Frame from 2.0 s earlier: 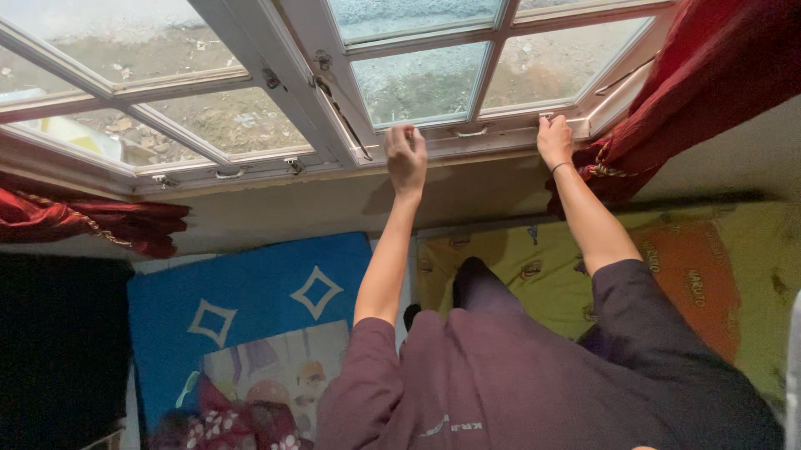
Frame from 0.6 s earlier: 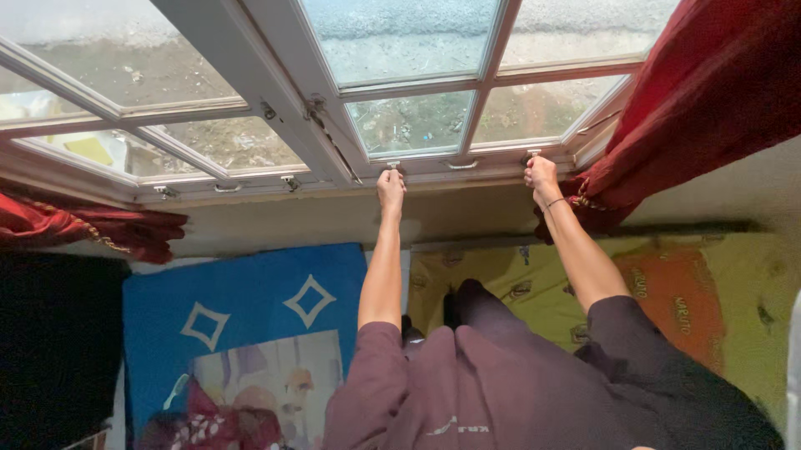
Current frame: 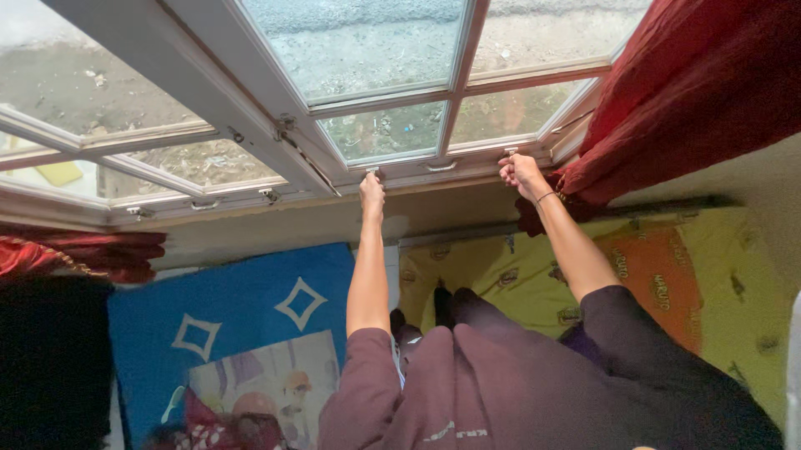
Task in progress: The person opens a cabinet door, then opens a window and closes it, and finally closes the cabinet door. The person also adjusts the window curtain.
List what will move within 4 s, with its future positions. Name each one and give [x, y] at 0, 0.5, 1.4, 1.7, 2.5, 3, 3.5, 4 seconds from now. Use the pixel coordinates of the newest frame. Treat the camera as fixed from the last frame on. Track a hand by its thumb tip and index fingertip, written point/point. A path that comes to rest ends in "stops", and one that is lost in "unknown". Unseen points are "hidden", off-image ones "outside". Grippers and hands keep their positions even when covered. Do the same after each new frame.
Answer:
red curtain: [676, 100] [676, 100] [676, 100] [676, 100] [676, 100] [583, 134] [593, 131] [601, 117]
braided curtain tieback cord: [563, 193] [563, 193] [563, 193] [563, 193] [563, 193] [563, 193] [605, 179] [612, 163]
left hand: [370, 172]/[379, 179] [371, 170]/[380, 180] [377, 179]/[372, 184] [370, 193]/[368, 204] [472, 224]/[463, 217] [603, 162]/[650, 152] [590, 135]/[612, 102] [590, 121]/[617, 80]
right hand: [508, 155]/[500, 160] [511, 153]/[508, 161] [509, 158]/[512, 165] [495, 167]/[499, 175] [577, 200]/[626, 200] [580, 155]/[617, 125] [668, 143]/[660, 130] [662, 109]/[663, 110]

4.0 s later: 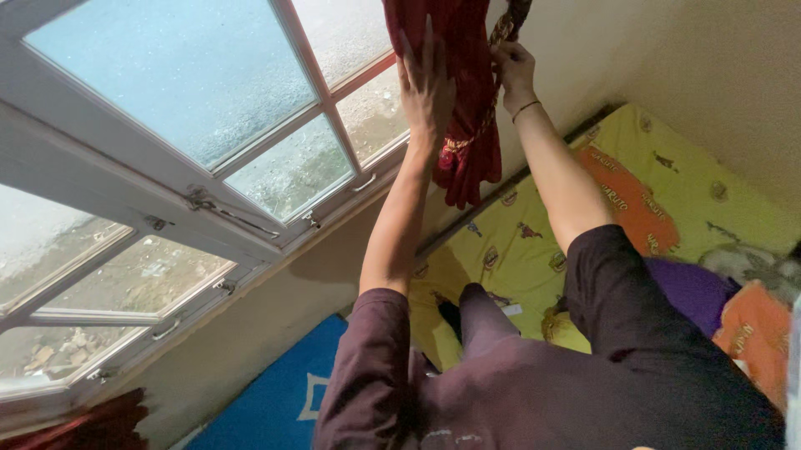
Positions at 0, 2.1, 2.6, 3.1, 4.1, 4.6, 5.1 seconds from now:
red curtain: [457, 75] [427, 105] [391, 122] [359, 139] [373, 222] stops
red curtain: [88, 427] [88, 427] [88, 427] [88, 427] [88, 427] outside outside
left hand: [442, 74]/[437, 33] [283, 243]/[269, 237] [218, 298]/[211, 295] [163, 373]/[139, 374] outside outside outside
right hand: [491, 44]/[492, 45] [283, 81]/[339, 45] unknown

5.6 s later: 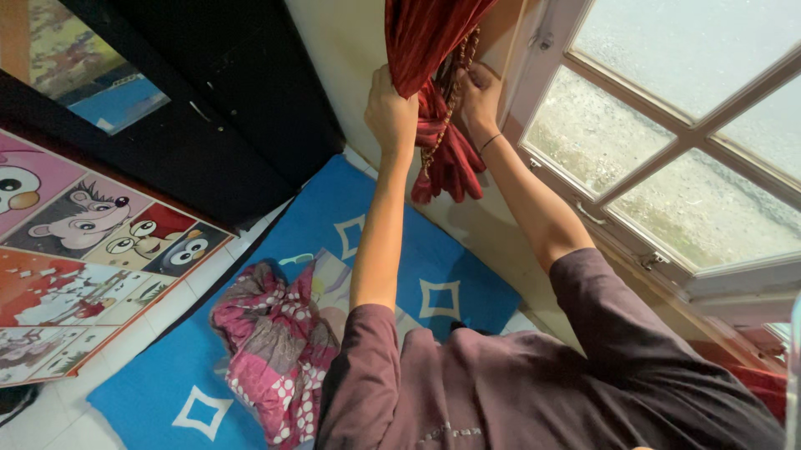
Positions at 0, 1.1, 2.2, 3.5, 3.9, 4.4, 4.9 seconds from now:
red curtain: [432, 69] [503, 103] [540, 176] [581, 224] stops
braided curtain tieback cord: [451, 100] [462, 86] hidden hidden hidden hidden hidden
left hand: [410, 75]/[398, 68] [491, 129]/[473, 108] [616, 255]/[584, 204] [780, 438]/[765, 362] [451, 368]/[506, 321] outside outside
right hand: [462, 73]/[462, 70] [496, 211]/[503, 176] [732, 184]/[722, 182] outside [706, 404]/[641, 338] [402, 384]/[328, 370] outside

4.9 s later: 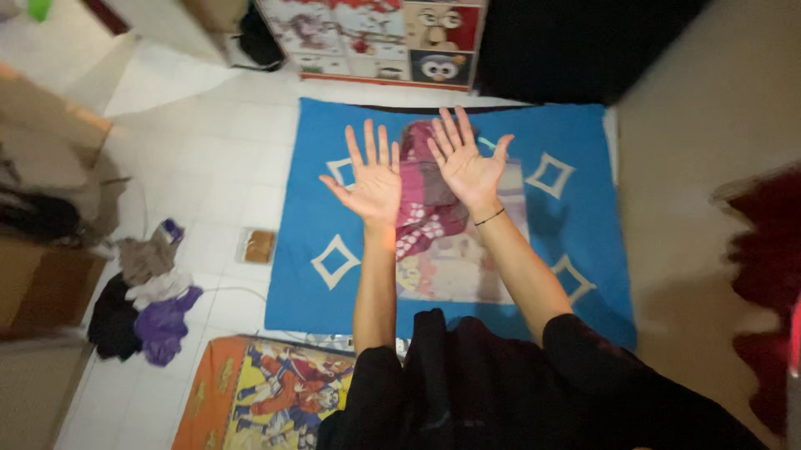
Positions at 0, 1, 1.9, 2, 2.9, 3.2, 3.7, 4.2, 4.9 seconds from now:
left hand: [318, 176]/[347, 127] [172, 153]/[172, 105] [87, 12]/outside [81, 13]/outside outside outside outside outside outside
right hand: [516, 131]/[458, 107] [318, 22]/[262, 24] [108, 13]/outside [104, 8]/outside outside outside outside outside outside

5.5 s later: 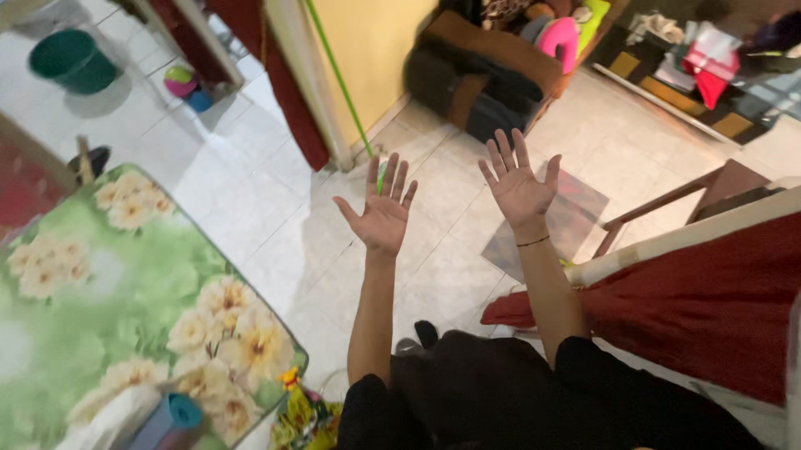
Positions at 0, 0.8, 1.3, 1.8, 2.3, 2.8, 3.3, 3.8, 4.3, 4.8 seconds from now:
left hand: [330, 197]/[377, 155] [351, 38]/[405, 20] [453, 1]/[503, 2] outside outside outside outside outside outside outside
right hand: [562, 155]/[517, 131] [566, 112]/[545, 72] [615, 103]/[608, 66] [714, 75]/[709, 32] [772, 54]/[768, 18] outside outside outside outside outside

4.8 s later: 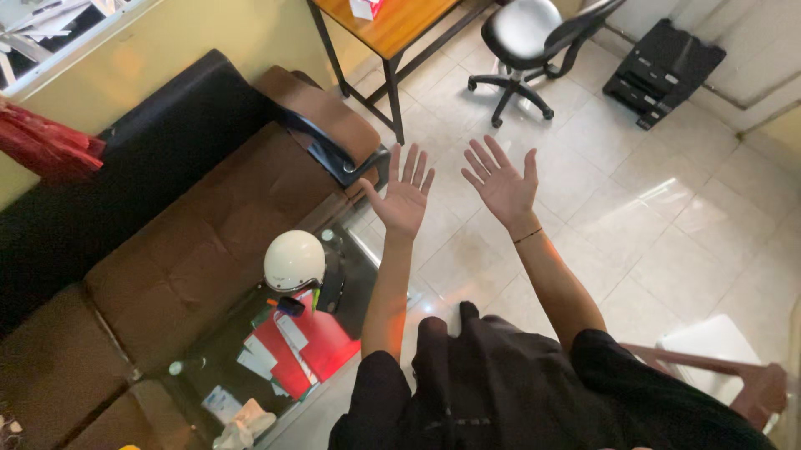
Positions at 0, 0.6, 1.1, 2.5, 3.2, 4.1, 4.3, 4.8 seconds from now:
left hand: [358, 181]/[399, 147] [324, 69]/[349, 33] [282, 1]/outside outside outside outside outside outside
right hand: [535, 150]/[485, 138] [487, 8]/[445, 8] outside outside outside outside outside outside

